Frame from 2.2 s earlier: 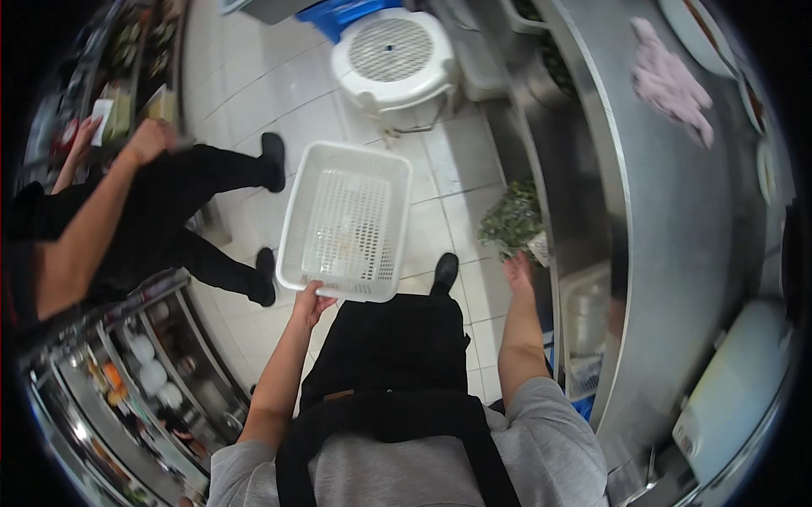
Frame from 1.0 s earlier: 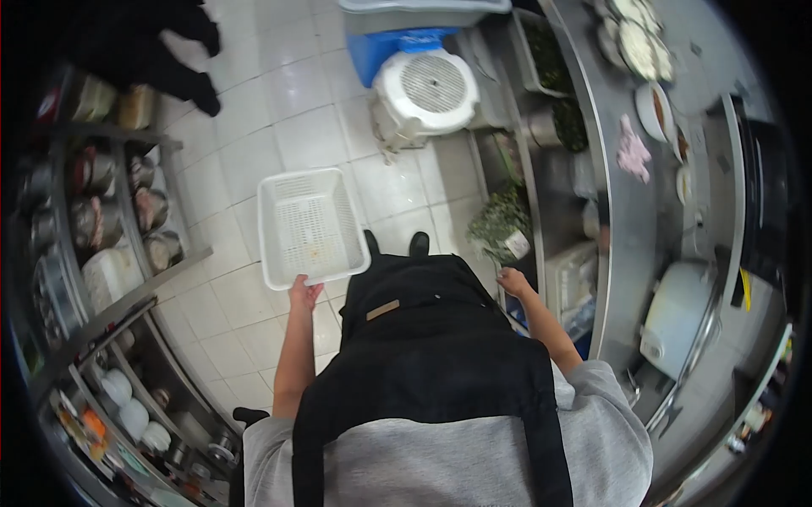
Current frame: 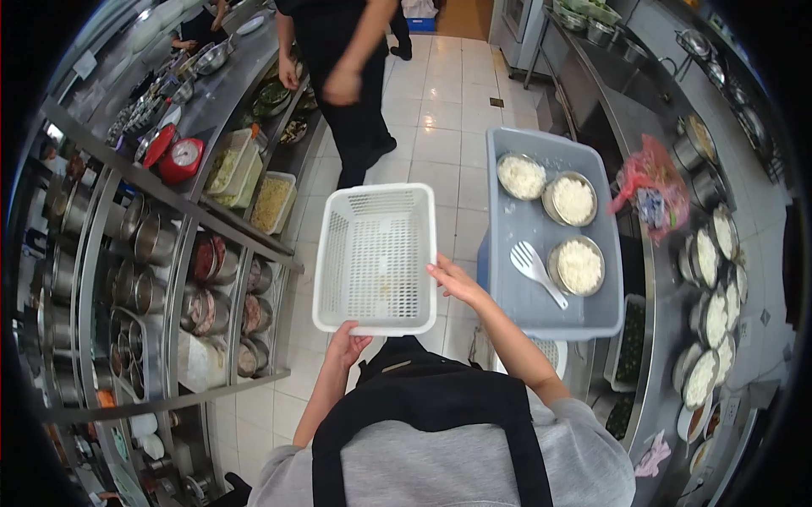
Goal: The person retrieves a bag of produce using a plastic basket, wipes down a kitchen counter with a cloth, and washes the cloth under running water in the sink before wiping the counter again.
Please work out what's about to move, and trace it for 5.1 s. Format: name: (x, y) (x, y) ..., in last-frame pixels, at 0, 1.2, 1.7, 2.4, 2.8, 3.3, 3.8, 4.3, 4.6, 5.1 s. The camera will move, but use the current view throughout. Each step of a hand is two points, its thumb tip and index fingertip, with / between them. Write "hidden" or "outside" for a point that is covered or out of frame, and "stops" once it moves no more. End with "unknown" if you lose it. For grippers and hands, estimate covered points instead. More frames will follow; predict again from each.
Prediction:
white perforated plastic basket: (377, 260) (326, 54) outside (392, 7) (415, 14) outside outside outside outside outside
left hand: (355, 316)/(362, 314) (287, 108)/(299, 114) (337, 32)/(339, 38) (331, 59)/(327, 65) (361, 2)/(360, 3) outside outside (316, 13)/(314, 16) (301, 14)/(300, 16) (273, 9)/(272, 11)
right hand: (431, 264)/(436, 252) (368, 55)/(367, 55) (384, 15)/(388, 11) (405, 12)/(402, 16) (432, 10)/(430, 11) outside outside outside outside outside

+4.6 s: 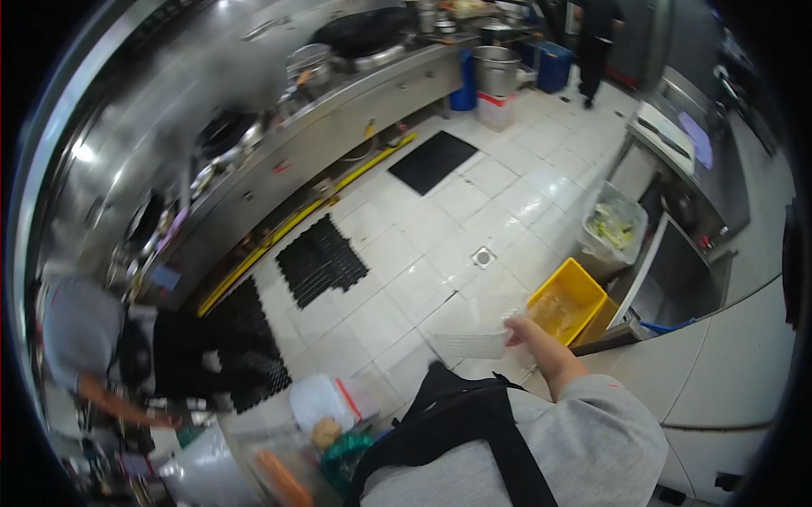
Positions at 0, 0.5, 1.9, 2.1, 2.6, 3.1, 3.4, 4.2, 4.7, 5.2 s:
white perforated plastic basket: (475, 326) (508, 229) (586, 141) (589, 141) (580, 86) (556, 63) (545, 56) (510, 66) (510, 66) hidden
left hand: (358, 444)/(355, 444) (365, 228)/(361, 228) (529, 67)/(528, 68) (533, 72)/(531, 73) (538, 65)/(536, 70) (520, 64)/(516, 64) (514, 72)/(512, 69) (515, 56)/(511, 52) (554, 85)/(554, 91) (576, 100)/(579, 107)
right hand: (503, 320)/(505, 321) (531, 236)/(530, 242) (589, 128)/(588, 135) (595, 129)/(595, 136) (588, 81)/(590, 84) (567, 54)/(566, 55) (555, 49)/(553, 49) (522, 56)/(523, 59) (565, 77)/(568, 80) (534, 70)/(529, 73)

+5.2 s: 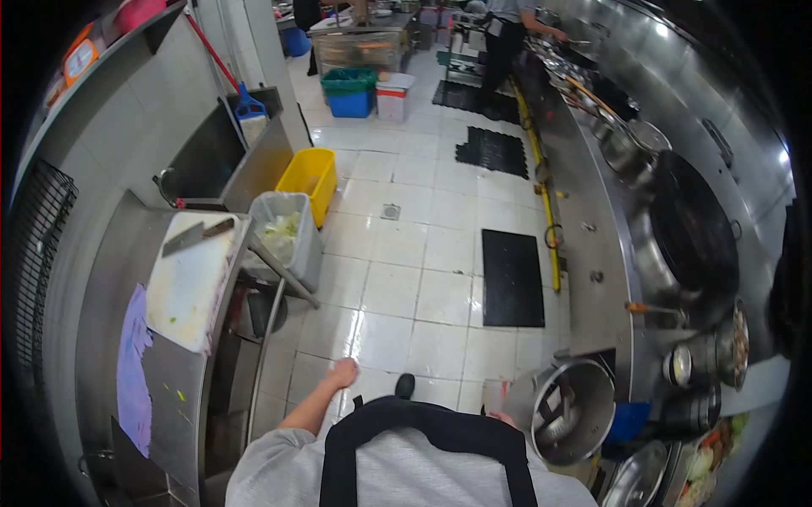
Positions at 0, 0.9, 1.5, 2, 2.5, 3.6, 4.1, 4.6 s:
left hand: (359, 363)/(353, 362) (398, 141)/(394, 143) (362, 77)/(362, 78) (351, 51)/(350, 52) (324, 43)/(323, 44) (288, 50)/(290, 51) (283, 43)/(284, 43) (288, 39)/(288, 41)
right hand: (486, 422)/(489, 409) (404, 138)/(400, 142) (375, 74)/(374, 76) (355, 45)/(354, 48) (327, 45)/(327, 47) (291, 43)/(293, 44) (287, 41)/(288, 42) (289, 34)/(290, 36)

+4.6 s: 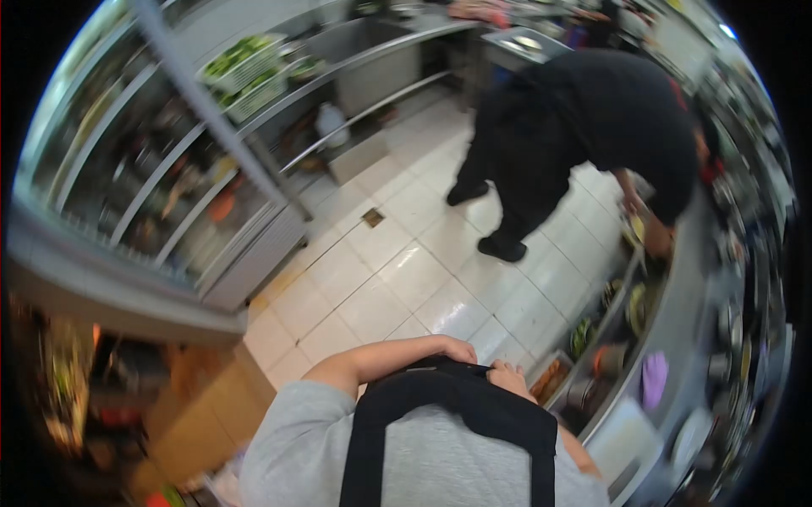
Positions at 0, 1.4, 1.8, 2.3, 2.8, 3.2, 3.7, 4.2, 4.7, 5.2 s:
red pen: hidden hidden hidden hidden hidden (603, 52) (609, 43) (617, 47) (606, 34) (592, 23)
dark gray pen: hidden hidden hidden hidden hidden (604, 36) (612, 20) (622, 25) (618, 12) (606, 5)
left hand: (476, 362)/(472, 368) (431, 180)/(428, 192) (463, 130)/(458, 138) (506, 99)/(500, 108) (542, 83)/(536, 87) (582, 71)/(582, 75) (596, 53)/(597, 56) (621, 46)/(622, 49) (608, 34)/(608, 36) (593, 23)/(593, 24)
right hand: (487, 377)/(490, 378) (428, 179)/(437, 184) (468, 121)/(473, 127) (511, 82)/(512, 84) (548, 71)/(550, 75) (610, 52)/(612, 56) (617, 46)/(616, 48) (623, 51)/(621, 53) (615, 36)/(615, 38) (605, 28)/(605, 30)

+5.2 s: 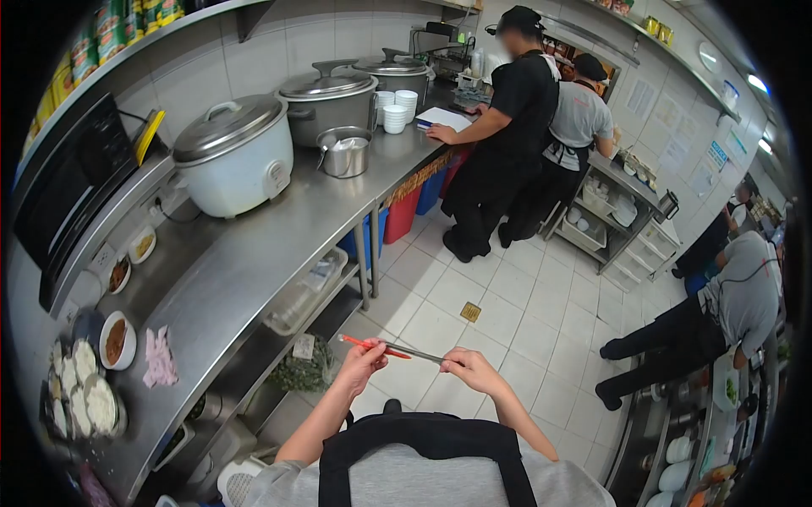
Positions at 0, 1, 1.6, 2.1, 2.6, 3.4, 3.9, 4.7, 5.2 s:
red pen: (376, 347) (390, 207) (384, 194) (399, 183) (419, 184) (464, 177) (528, 58) (453, 166) (429, 174)
dark gray pen: (414, 352) (447, 102) (440, 90) (440, 90) hidden hidden hidden hidden hidden
left hand: (381, 342)/(383, 342) (392, 201)/(392, 203) (390, 190)/(391, 192) (405, 180)/(406, 181) (428, 185)/(429, 185) (440, 221)/(442, 222) (438, 222)/(437, 223) (447, 180)/(452, 178) (440, 177)/(442, 178)
right hand: (446, 362)/(445, 367) (437, 144)/(435, 149) (448, 253)/(450, 258) (425, 190)/(422, 192) (441, 185)/(438, 186) (474, 171)/(474, 169) (532, 66)/(534, 63) (460, 152)/(460, 154) (448, 175)/(448, 174)

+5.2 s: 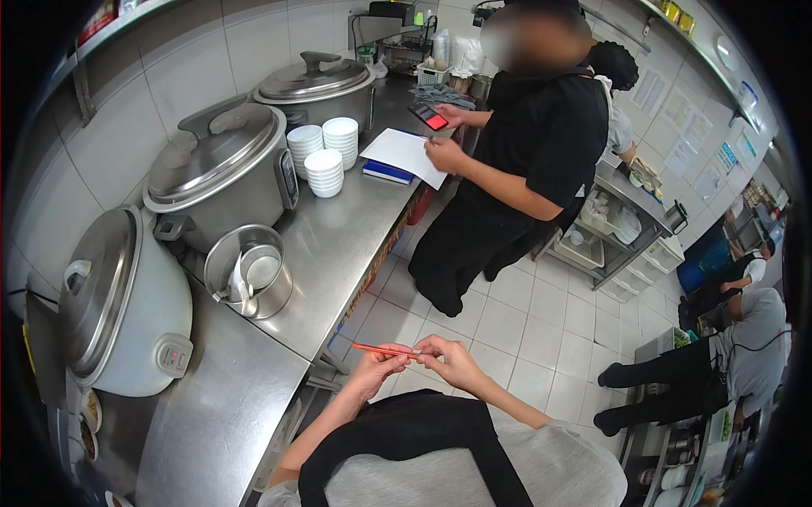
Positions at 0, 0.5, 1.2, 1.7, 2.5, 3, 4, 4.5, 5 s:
red pen: (386, 351) (433, 351) hidden hidden hidden hidden hidden hidden hidden
left hand: (405, 353)/(409, 347) (413, 396)/(419, 389) (421, 390)/(419, 387) (421, 397)/(419, 394) (323, 432)/(325, 427) outside/(266, 494) outside outside outside
right hand: (420, 356)/(420, 346) (453, 343)/(453, 339) (435, 394)/(436, 393) (439, 399)/(441, 395) (438, 419)/(436, 420) (415, 469)/(411, 472) outside (258, 498)/(254, 495) outside

